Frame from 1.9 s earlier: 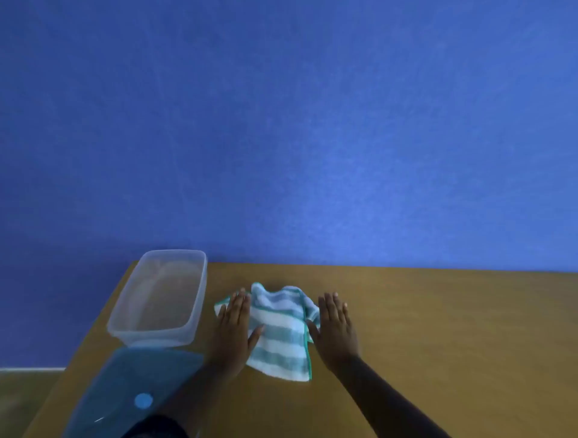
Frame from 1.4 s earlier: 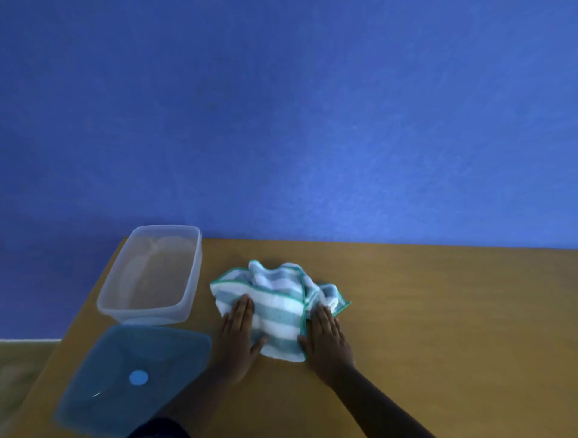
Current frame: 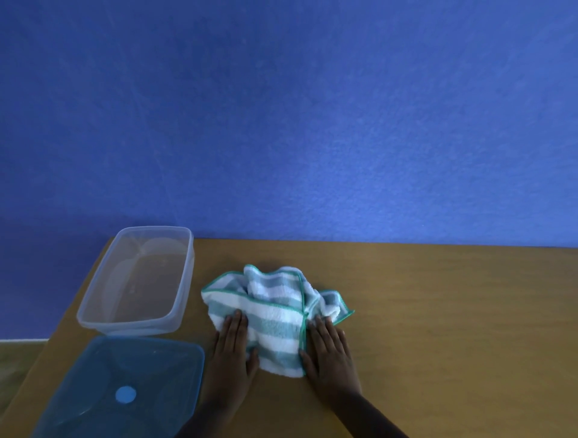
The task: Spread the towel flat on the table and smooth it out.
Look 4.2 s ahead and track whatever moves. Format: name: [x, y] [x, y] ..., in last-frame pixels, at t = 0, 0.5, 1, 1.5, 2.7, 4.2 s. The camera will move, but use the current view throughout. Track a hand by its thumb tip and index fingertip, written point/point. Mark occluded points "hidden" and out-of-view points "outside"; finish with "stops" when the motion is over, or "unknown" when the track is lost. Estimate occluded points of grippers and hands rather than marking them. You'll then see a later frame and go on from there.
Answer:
green and white striped towel: [274, 316] [274, 316] [278, 316] [291, 310] [310, 326] [327, 251]
left hand: [253, 355]/[242, 328] [253, 354]/[242, 329] [272, 323]/[275, 296] [258, 296]/[255, 290] [320, 234]/[315, 235] [161, 170]/[164, 175]
right hand: [300, 354]/[309, 330] [296, 328]/[307, 300] [293, 318]/[291, 312] [327, 260]/[322, 257] [324, 250]/[323, 251] [516, 194]/[525, 190]

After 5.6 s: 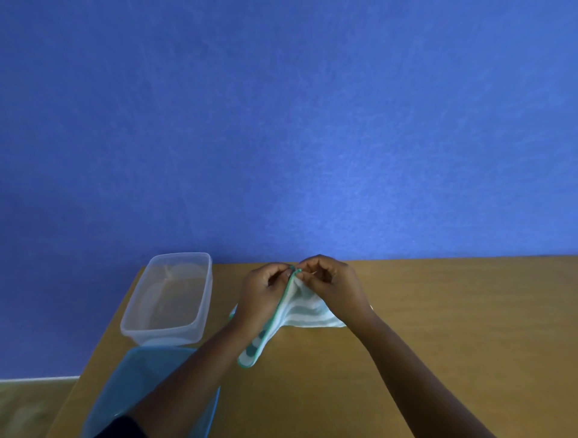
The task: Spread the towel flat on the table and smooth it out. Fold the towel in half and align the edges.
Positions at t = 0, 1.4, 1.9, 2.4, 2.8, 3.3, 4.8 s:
green and white striped towel: [291, 310] [305, 274] [311, 266] [309, 280] [308, 265] [301, 309] [295, 319]
left hand: [288, 271]/[296, 273] [242, 231]/[235, 236] [242, 216]/[241, 212] [238, 215]/[236, 213] [229, 222]/[232, 227] [271, 238]/[269, 245] [289, 236]/[288, 238]
right hand: [296, 273]/[296, 272] [387, 204]/[390, 206] [391, 195]/[396, 195] [391, 204]/[390, 205] [382, 206]/[382, 208] [316, 229]/[322, 235] [303, 239]/[290, 257]

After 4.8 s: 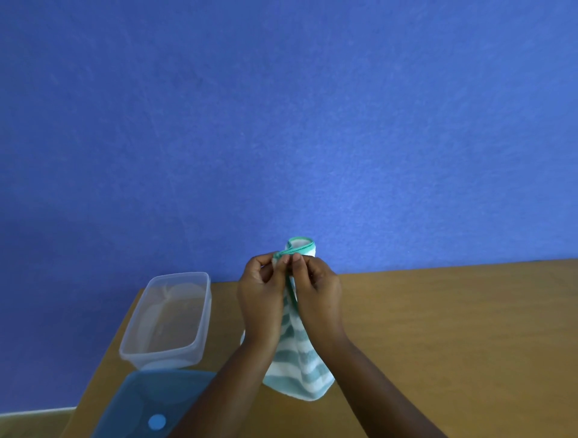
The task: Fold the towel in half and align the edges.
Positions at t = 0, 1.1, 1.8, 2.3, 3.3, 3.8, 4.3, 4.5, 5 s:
green and white striped towel: [293, 334] [286, 324] [306, 322] [293, 329] [295, 290] [288, 273] [286, 283] [287, 284] [278, 283]
left hand: [283, 253]/[283, 254] [264, 247]/[274, 245] [302, 255]/[291, 225] [303, 252]/[302, 247] [272, 212]/[272, 208] [246, 199]/[247, 198] [239, 211]/[240, 210] [249, 213]/[251, 212] [263, 220]/[257, 229]
right hand: [297, 255]/[285, 273] [278, 261]/[289, 249] [295, 257]/[302, 255] [313, 266]/[310, 270] [336, 327]/[322, 330] [352, 313]/[350, 299] [344, 322]/[348, 307] [340, 331]/[352, 314] [260, 339]/[276, 292]

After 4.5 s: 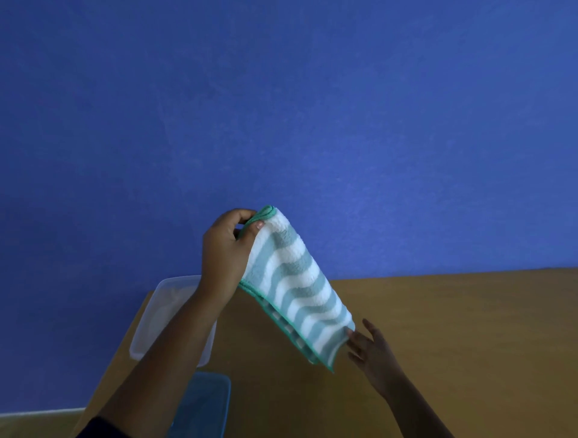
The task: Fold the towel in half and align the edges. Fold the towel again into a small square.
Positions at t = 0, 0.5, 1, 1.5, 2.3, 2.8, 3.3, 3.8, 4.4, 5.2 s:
green and white striped towel: [294, 287] [286, 286] [285, 309] [295, 329] [289, 341] [294, 341] [299, 339] [298, 342] [300, 364] [303, 381]
left hand: [259, 218]/[260, 217] [272, 225]/[266, 233] [279, 229]/[278, 238] [272, 300]/[285, 310] [283, 300]/[277, 286] [277, 301]/[276, 300] [273, 304]/[274, 319] [270, 298]/[271, 313] [279, 402]/[274, 400] [282, 400]/[284, 387]
right hand: [346, 336]/[358, 319] [267, 341]/[283, 295] [296, 302]/[285, 298] [312, 298]/[304, 303] [307, 302]/[305, 319] [316, 292]/[317, 305] [320, 300]/[327, 293] [315, 299]/[317, 286] [324, 397]/[329, 356] [318, 389]/[330, 373]

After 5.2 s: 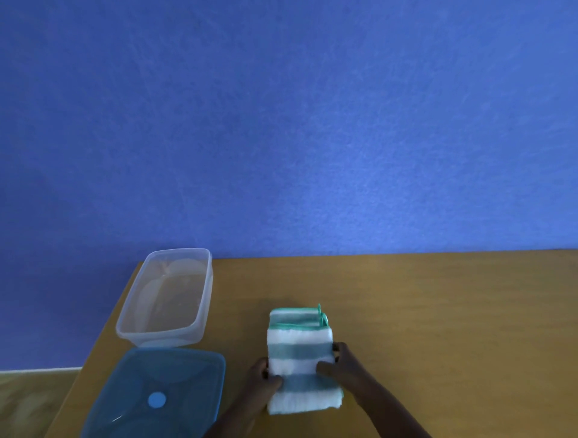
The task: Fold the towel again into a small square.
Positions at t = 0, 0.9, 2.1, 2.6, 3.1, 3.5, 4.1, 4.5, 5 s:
green and white striped towel: [302, 361] [304, 362] [301, 349] [299, 351] [302, 353] [297, 361] [301, 352] stops
left hand: [279, 381]/[281, 368] [285, 373]/[289, 358] [282, 352]/[274, 357] [277, 359]/[269, 360] [282, 353]/[262, 355] [287, 336]/[289, 345] [286, 325]/[289, 326] [280, 324]/[283, 323] [196, 307]/[217, 321]
right hand: [316, 369]/[329, 352] [331, 321]/[324, 331] [313, 326]/[322, 305] [308, 322]/[319, 301] [332, 320]/[341, 314] [308, 329]/[310, 339] [301, 327]/[303, 327] [300, 329]/[295, 333] [304, 338]/[298, 334]

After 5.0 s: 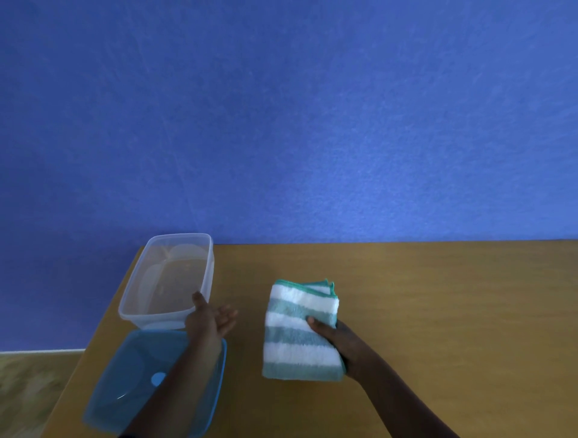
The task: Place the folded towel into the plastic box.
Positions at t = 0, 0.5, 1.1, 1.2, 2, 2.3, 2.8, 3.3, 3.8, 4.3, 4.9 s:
green and white striped towel: [303, 331] [303, 327] [301, 297] [306, 294] [312, 294] [309, 314] [303, 332] [300, 333] stops
clear plastic box: [170, 281] [170, 281] [254, 274] [266, 283] [300, 333] stops
left hand: [198, 291]/[218, 305] [191, 303]/[205, 318] [237, 312]/[251, 333] [245, 319]/[260, 338] [251, 357]/[251, 376] [250, 342]/[243, 352] [249, 344]/[248, 344] [299, 329]/[298, 301] [307, 352]/[288, 307] [266, 333]/[274, 322] [239, 373]/[195, 337]
right hand: [305, 323]/[299, 319] [306, 317]/[300, 315] [309, 288]/[301, 284] [313, 286]/[304, 282] [315, 284]/[313, 281] [304, 306]/[304, 293] [293, 311]/[280, 291] [296, 334]/[297, 311] [301, 349]/[300, 303] [299, 332]/[303, 302] [298, 332]/[302, 331]

